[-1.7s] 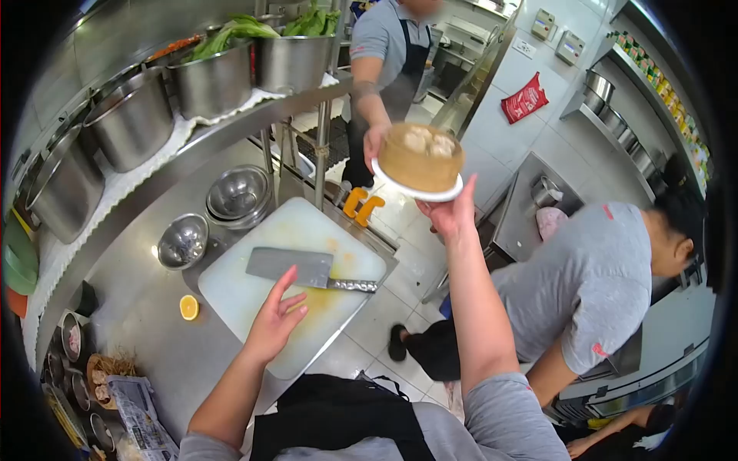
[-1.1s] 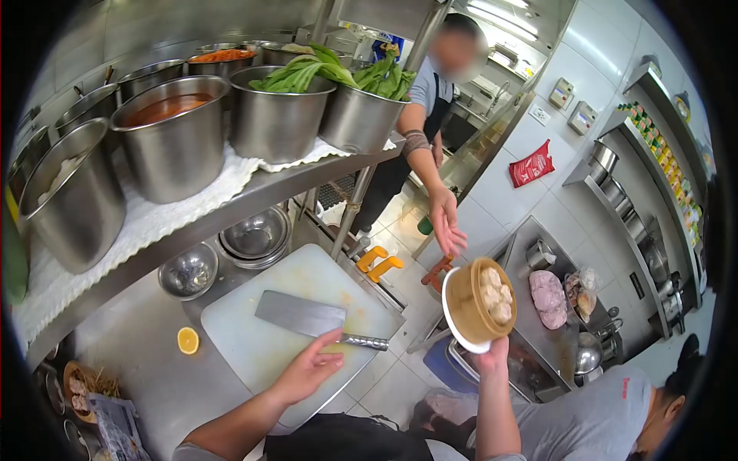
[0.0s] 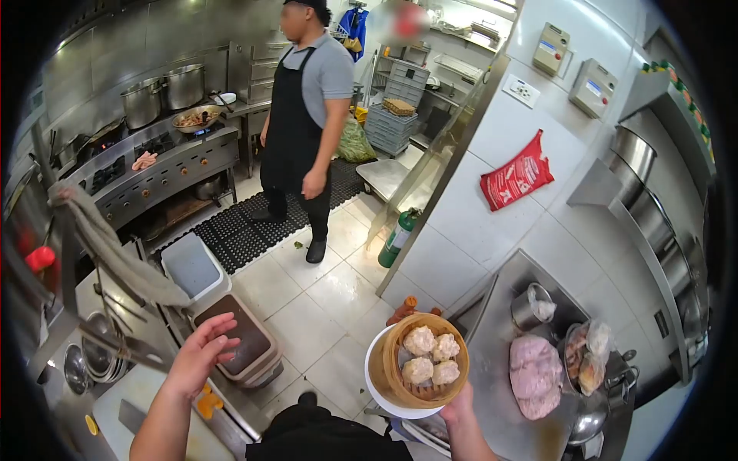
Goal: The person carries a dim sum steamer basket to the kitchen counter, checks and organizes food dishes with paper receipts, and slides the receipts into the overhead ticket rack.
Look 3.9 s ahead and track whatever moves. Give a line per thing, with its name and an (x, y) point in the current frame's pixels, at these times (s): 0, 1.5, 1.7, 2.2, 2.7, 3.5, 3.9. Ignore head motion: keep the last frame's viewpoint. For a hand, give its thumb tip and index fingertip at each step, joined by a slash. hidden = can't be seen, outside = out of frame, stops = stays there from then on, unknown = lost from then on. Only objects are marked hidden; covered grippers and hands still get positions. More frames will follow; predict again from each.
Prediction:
bamboo steamer of dumplings: (427, 360) (360, 110) (365, 103) (364, 90) (362, 85) (375, 89) (383, 90)
white plate: (404, 373) (359, 113) (364, 105) (364, 95) (357, 87) (361, 90) (365, 92)
left hand: (224, 339)/(230, 317) (344, 101)/(355, 108) (351, 95)/(361, 102) (354, 87)/(360, 93) (352, 84)/(357, 88) (354, 88)/(356, 92) (358, 88)/(361, 93)
right hand: (456, 367)/(439, 359) (378, 112)/(368, 114) (383, 104)/(378, 108) (375, 87)/(374, 91) (370, 82)/(370, 85) (380, 85)/(381, 91) (387, 85)/(391, 91)

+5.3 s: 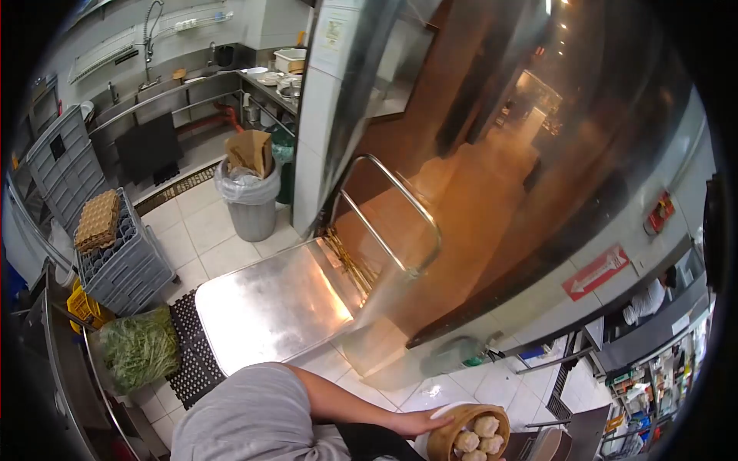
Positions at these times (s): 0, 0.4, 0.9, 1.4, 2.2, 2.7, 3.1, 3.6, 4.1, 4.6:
bamboo steamer of dumplings: (472, 434) outside (569, 432) (602, 408) (628, 350) (635, 350) (638, 350) (647, 371) (648, 375) (655, 379)
white plate: (444, 431) outside (560, 433) (597, 409) (627, 353) (636, 353) (639, 353) (646, 372) (649, 377) (655, 380)
left hand: (454, 416)/(460, 411) (530, 440)/(524, 448) (572, 405)/(567, 419) (608, 384)/(604, 398) (631, 337)/(630, 343) (640, 339)/(638, 344) (642, 341)/(640, 346) (652, 360)/(650, 365) (654, 367)/(652, 371) (659, 369)/(658, 374)
right hand: (500, 450)/(491, 433) outside (595, 442)/(586, 434) (611, 415)/(612, 411) (641, 355)/(637, 357) (645, 356)/(641, 357) (648, 356)/(644, 357) (655, 381)/(651, 383) (653, 386)/(651, 387) (629, 424)/(625, 427)

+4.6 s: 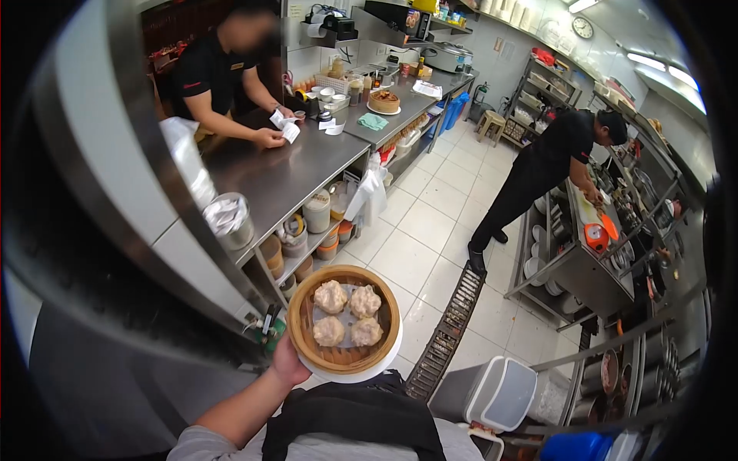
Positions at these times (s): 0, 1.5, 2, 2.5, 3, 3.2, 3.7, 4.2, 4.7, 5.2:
bamboo steamer of dumplings: (344, 318) (334, 145) (328, 149) (328, 149) (329, 143) (329, 141) (334, 135) stops
white plate: (352, 334) (324, 151) (326, 150) (326, 150) (327, 146) (327, 144) stops
bunch of paper receipts: (333, 127) (333, 127) (333, 127) (333, 127) (333, 127) (333, 127) (333, 127) (331, 125) (330, 142) (327, 147)
left hand: (292, 317)/(321, 310) (313, 148)/(310, 156) (321, 154)/(309, 162) (320, 153)/(310, 162) (315, 148)/(308, 153) (316, 145)/(307, 149) (312, 120)/(304, 115) (338, 112)/(333, 108) (331, 121)/(321, 119) (332, 126)/(323, 124)
right hand: (456, 444)/(457, 449) (346, 124)/(340, 124) (342, 78)/(336, 75) (341, 74)/(339, 73) (346, 112)/(337, 107) (338, 96)/(328, 88) (329, 63)/(321, 58) (335, 102)/(334, 95) (332, 118)/(336, 112) (331, 124)/(332, 121)

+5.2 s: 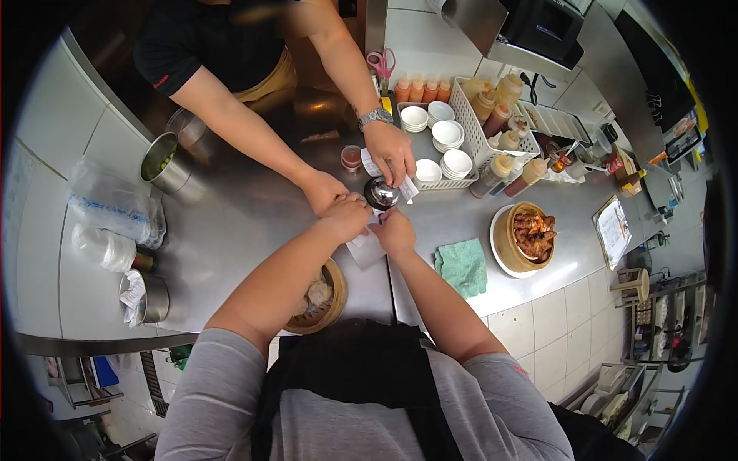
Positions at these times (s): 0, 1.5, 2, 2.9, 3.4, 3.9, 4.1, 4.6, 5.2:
bamboo steamer of dumplings: (316, 297) (316, 297) (316, 297) (299, 291) (397, 254) (423, 246) stops
white plate: (303, 295) (303, 295) (303, 295) (295, 291) (389, 259) (414, 252) stops
bunch of paper receipts: (369, 236) (380, 227) (315, 229) (265, 293) (341, 257) (338, 249) (311, 259) (330, 264) (305, 265)
squeeze bottle of reddish sauce: (526, 177) (526, 177) (526, 177) (526, 177) (526, 177) (526, 177) (529, 174) (476, 238) (502, 264)
left hand: (369, 237)/(364, 214) (362, 218)/(360, 208) (303, 232)/(293, 211) (235, 287)/(254, 279) (321, 251)/(343, 244) (335, 241)/(347, 229) (315, 251)/(318, 236) (331, 255)/(314, 225) (295, 257)/(287, 236)
right hand: (373, 228)/(387, 219) (391, 240)/(389, 220) (384, 179)/(412, 144) (331, 276)/(335, 266) (438, 234)/(428, 232) (533, 172)/(547, 164) (538, 164)/(544, 159) (445, 254)/(452, 223) (456, 276)/(473, 257)

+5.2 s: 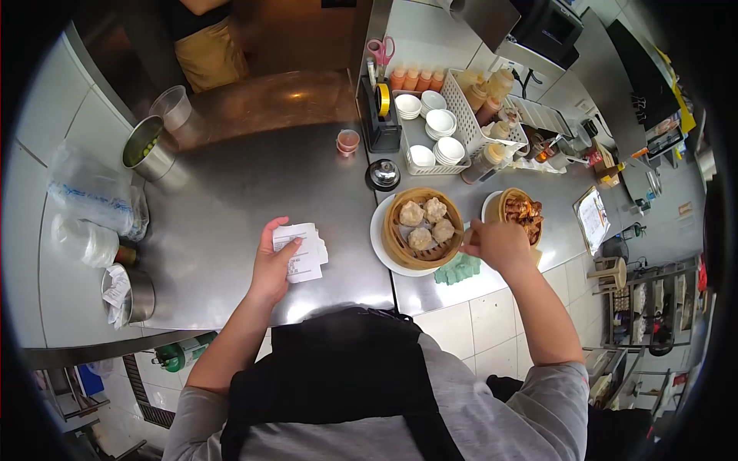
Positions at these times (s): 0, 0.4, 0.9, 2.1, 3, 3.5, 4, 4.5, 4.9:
bunch of paper receipts: (301, 251) (297, 246) (324, 237) (263, 259) (371, 272) (495, 280) (498, 271) (496, 274) (506, 266)
squeeze bottle of reddish sauce: (498, 244) (539, 183) (511, 166) stops
bamboo steamer of chicken feet: (517, 217) (517, 217) (517, 217) (517, 217) (517, 217) (517, 217) (517, 220) (566, 212) (519, 218)
left hand: (300, 240)/(290, 218) (294, 233)/(279, 210) (312, 241)/(280, 200) (250, 261)/(254, 247) (365, 279)/(372, 235) (490, 278)/(496, 251) (498, 268)/(486, 238) (496, 270)/(488, 239) (508, 265)/(492, 236)
right hand: (461, 255)/(475, 237) (546, 166)/(556, 158) (522, 148)/(532, 139) outside (591, 194)/(577, 189) (550, 212)/(540, 209) (543, 224)/(536, 225) (585, 222)/(579, 225) (549, 215)/(541, 222)

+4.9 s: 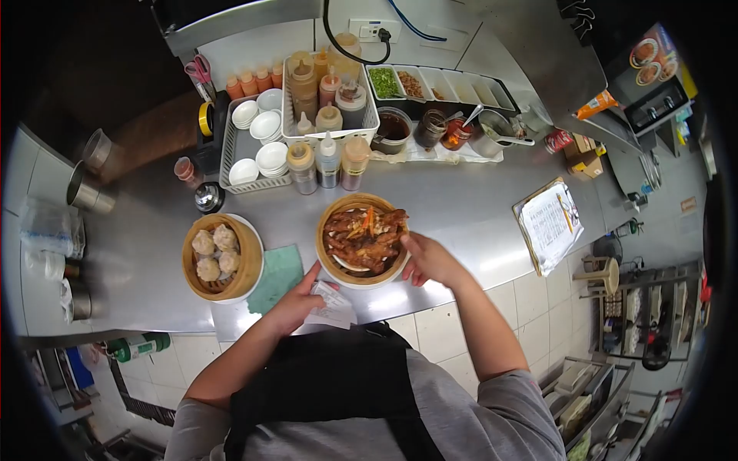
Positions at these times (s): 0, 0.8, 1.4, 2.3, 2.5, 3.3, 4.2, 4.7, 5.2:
bunch of paper receipts: (330, 305) (346, 306) (346, 308) (341, 310) (340, 310) (336, 311) (340, 310) (390, 269) (396, 255)
bamboo steamer of chicken feet: (363, 239) (364, 236) (364, 236) (364, 236) (364, 236) (364, 236) (364, 236) (413, 197) (428, 187)
white plate: (362, 245) (364, 244) (364, 244) (364, 244) (364, 244) (364, 244) (364, 244) (409, 205) (424, 197)
metal spoon: hidden hidden (496, 130) (420, 226) (410, 229) (397, 243) (487, 138) (491, 132) hidden
left hand: (323, 305)/(321, 263) (340, 308)/(326, 267) (338, 310)/(326, 268) (334, 313)/(327, 268) (333, 314)/(327, 269) (330, 313)/(327, 270) (335, 309)/(329, 266) (386, 266)/(378, 230) (392, 256)/(380, 217)
right hand: (409, 235)/(407, 243) (481, 122)/(478, 113) (503, 137)/(502, 132) (438, 251)/(426, 254) (425, 265)/(421, 254) (402, 286)/(407, 261) (499, 159)/(491, 155) (498, 138)/(490, 140) (482, 200)/(476, 187)

